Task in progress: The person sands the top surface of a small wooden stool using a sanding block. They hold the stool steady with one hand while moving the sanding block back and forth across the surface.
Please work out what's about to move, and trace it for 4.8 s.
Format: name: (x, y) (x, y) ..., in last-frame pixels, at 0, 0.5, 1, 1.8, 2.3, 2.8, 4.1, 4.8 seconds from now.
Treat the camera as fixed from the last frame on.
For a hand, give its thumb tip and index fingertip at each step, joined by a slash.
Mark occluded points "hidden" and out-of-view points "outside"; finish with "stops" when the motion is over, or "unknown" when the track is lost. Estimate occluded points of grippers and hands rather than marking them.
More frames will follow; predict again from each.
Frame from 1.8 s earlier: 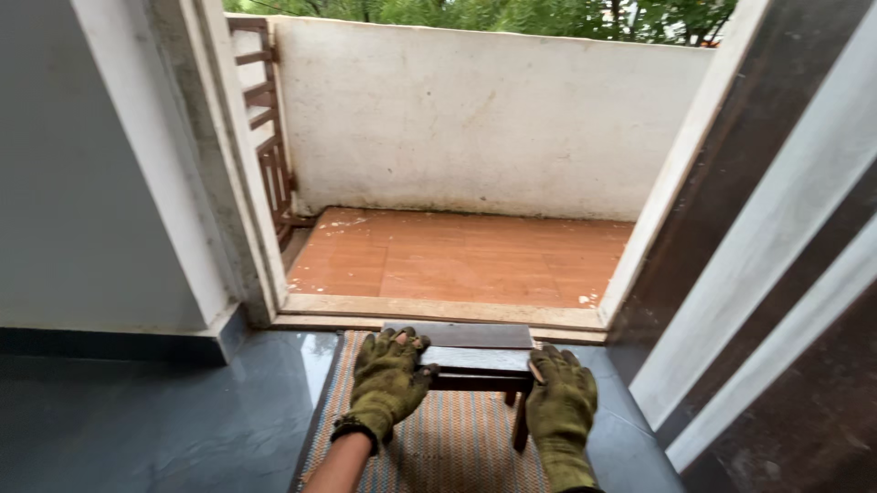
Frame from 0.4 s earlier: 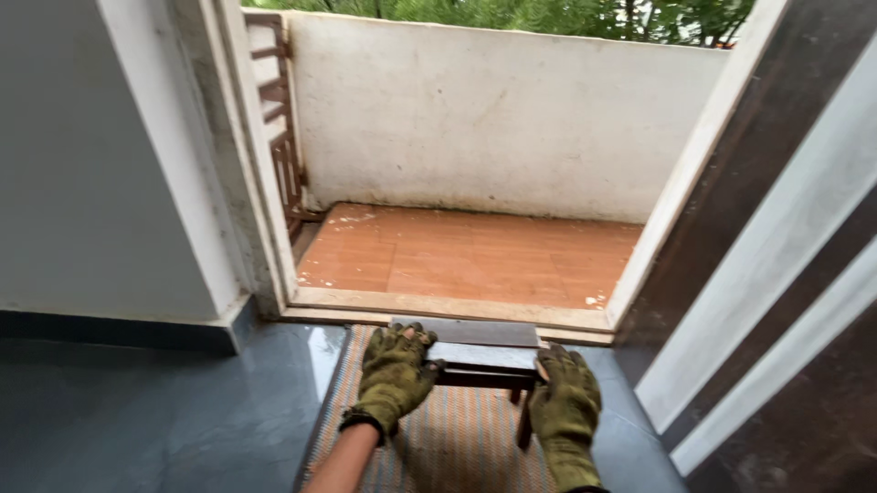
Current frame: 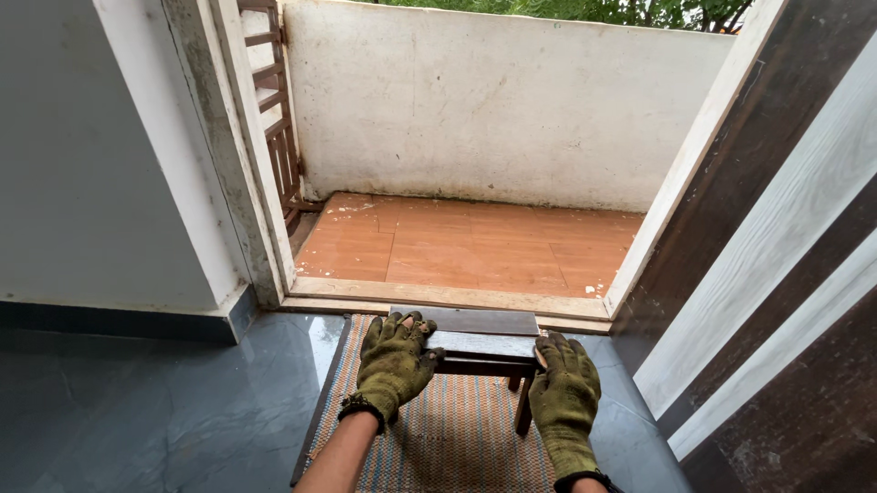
small orange sanding block: (541, 356) (549, 357) (556, 357) (554, 356) (559, 357) stops
right hand: (546, 371)/(544, 341) (556, 362)/(554, 340) (566, 369)/(561, 348) (559, 365)/(556, 338) (564, 369)/(560, 337) (565, 372)/(560, 337) (572, 370)/(571, 339) (571, 371)/(569, 341)

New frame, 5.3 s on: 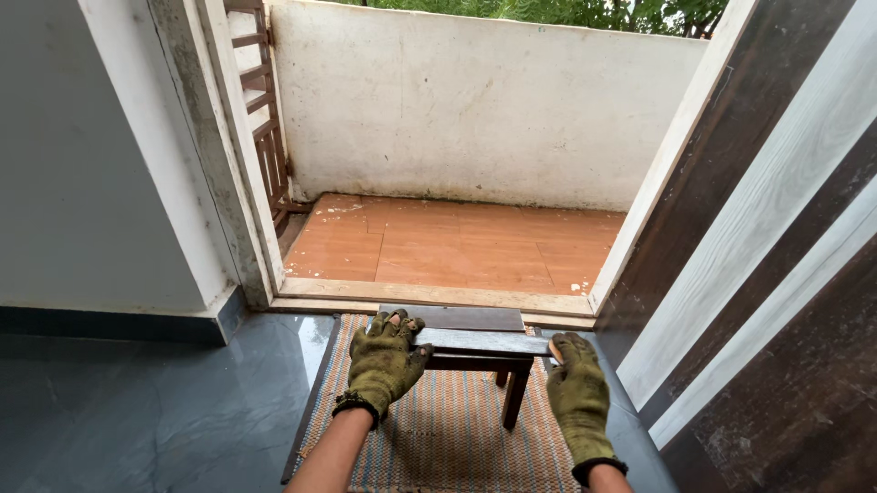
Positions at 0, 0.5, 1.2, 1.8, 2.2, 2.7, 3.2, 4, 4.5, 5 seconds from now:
small orange sanding block: (555, 351) (540, 349) (527, 349) (535, 342) stops
left hand: (428, 348)/(416, 327) (426, 350)/(414, 329) (425, 346)/(411, 326) (424, 344)/(408, 323) (426, 346)/(409, 323) (428, 347)/(407, 319) (427, 346)/(407, 319) (428, 347)/(409, 320) (426, 345)/(411, 322) (414, 331)/(362, 321)
right hand: (560, 363)/(555, 336) (549, 360)/(539, 336) (538, 355)/(532, 332) (550, 352)/(538, 327) stops

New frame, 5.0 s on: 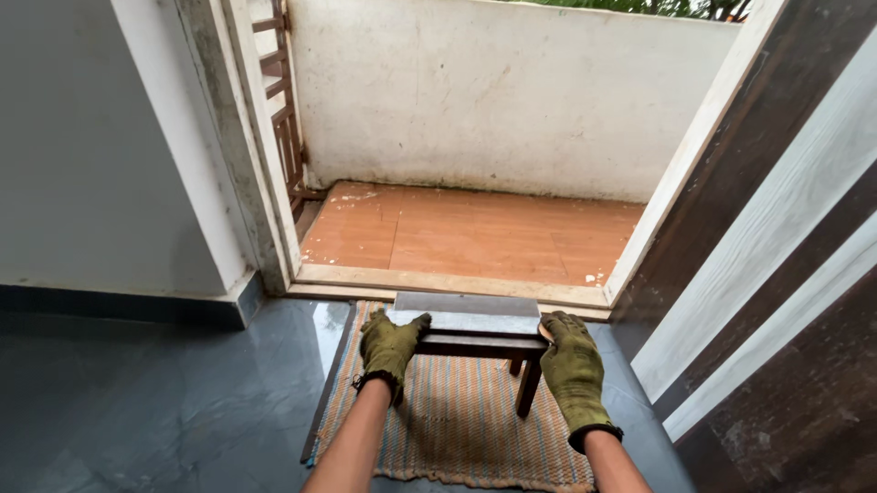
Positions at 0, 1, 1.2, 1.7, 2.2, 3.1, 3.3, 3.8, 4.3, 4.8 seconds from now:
small orange sanding block: (545, 331) (558, 338) (554, 327) (567, 336) (563, 338) (562, 337) (561, 326) (548, 327) (546, 325) (549, 333)
right hand: (560, 342)/(548, 318) (566, 346)/(561, 320) (566, 347)/(563, 320) (573, 350)/(566, 326) (569, 348)/(565, 322) (571, 345)/(565, 324) (569, 348)/(562, 324) (553, 348)/(548, 322) stops

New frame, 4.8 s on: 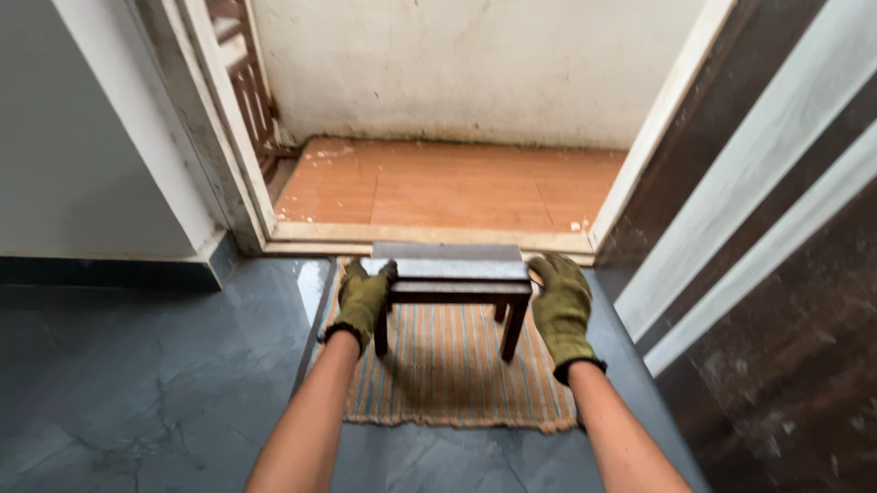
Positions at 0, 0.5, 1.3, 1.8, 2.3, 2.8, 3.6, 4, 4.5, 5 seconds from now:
small orange sanding block: (534, 275) (538, 274) (547, 273) (546, 270) (463, 280) (503, 270) (480, 262) hidden hidden hidden
left hand: (394, 266)/(357, 257) (397, 265)/(361, 259) (397, 269)/(362, 264) (395, 267)/(360, 261) (395, 267)/(358, 260) (420, 287)/(411, 258) (448, 311)/(422, 262) (439, 300)/(426, 250) (441, 299)/(425, 258) (446, 297)/(425, 254)
right hand: (551, 288)/(534, 266) (552, 282)/(542, 261) (558, 284)/(542, 269) (551, 281)/(539, 264) (493, 287)/(459, 265) (505, 302)/(502, 256) (496, 289)/(475, 242) (487, 289)/(484, 264) (468, 233)/(462, 231) (534, 298)/(514, 256)

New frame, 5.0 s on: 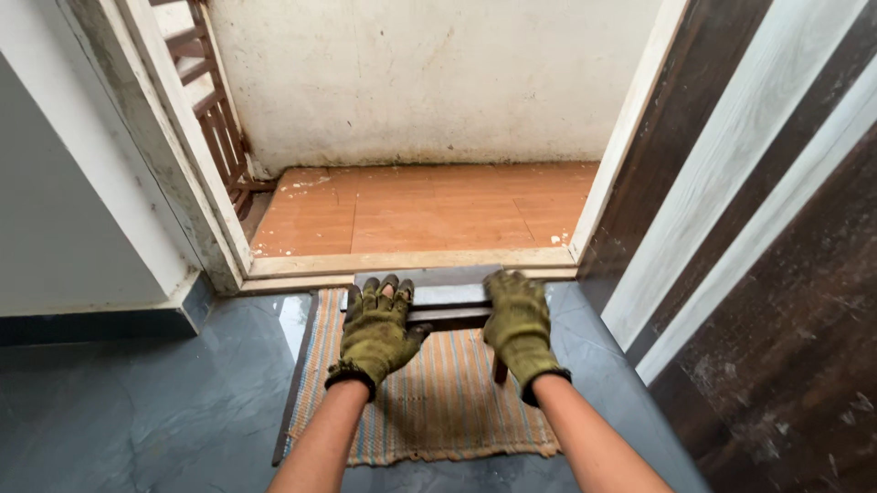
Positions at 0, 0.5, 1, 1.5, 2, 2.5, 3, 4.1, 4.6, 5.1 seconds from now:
flat dark wooden plank: (438, 296) (433, 295) (438, 296) (434, 298) (433, 303) (417, 302) (442, 295) (432, 298) stops
left hand: (431, 325)/(407, 282) (425, 318)/(406, 297) (464, 331)/(477, 322) (433, 312)/(434, 298) (412, 296)/(401, 280) (406, 284)/(386, 268) (400, 309)/(382, 281) (385, 298)/(376, 282) (386, 300)/(376, 281) (393, 302)/(377, 278)
right hand: (519, 320)/(496, 279) (508, 311)/(486, 275) (494, 320)/(490, 280) (493, 318)/(484, 278) (492, 323)/(485, 283) (481, 323)/(473, 282) (503, 323)/(496, 285) (530, 296)/(523, 282) (531, 307)/(518, 289) (534, 297)/(519, 287)

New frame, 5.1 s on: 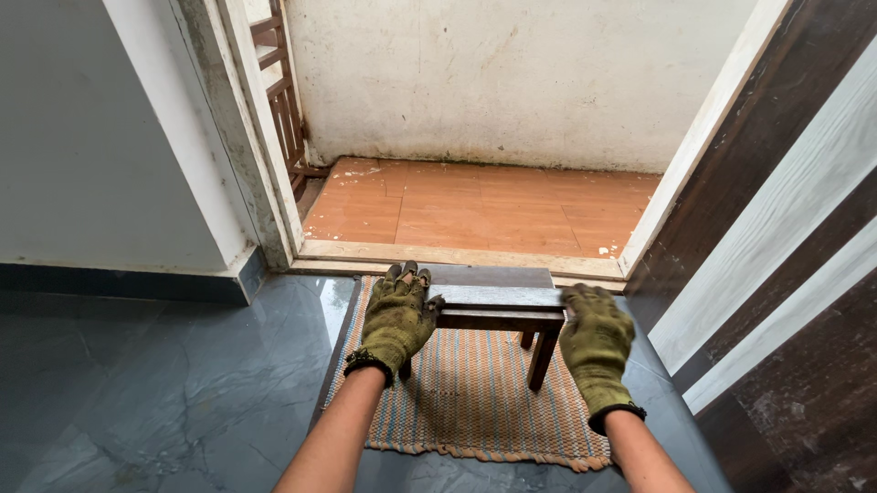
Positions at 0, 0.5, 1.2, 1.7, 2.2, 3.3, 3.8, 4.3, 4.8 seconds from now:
small orange sanding block: hidden (567, 306) (566, 299) (585, 287) (567, 298) (537, 302) (527, 307) (497, 306) (524, 305)
left hand: (437, 297)/(422, 271) (418, 287)/(392, 281) (413, 284)/(381, 282) (412, 284)/(379, 285) stops
right hand: (582, 305)/(567, 293) (584, 313)/(566, 295) (580, 306)/(568, 283) (596, 296)/(594, 279) (574, 302)/(570, 295) (547, 313)/(536, 293) (536, 316)/(532, 290) (512, 310)/(502, 298) (528, 316)/(523, 290)

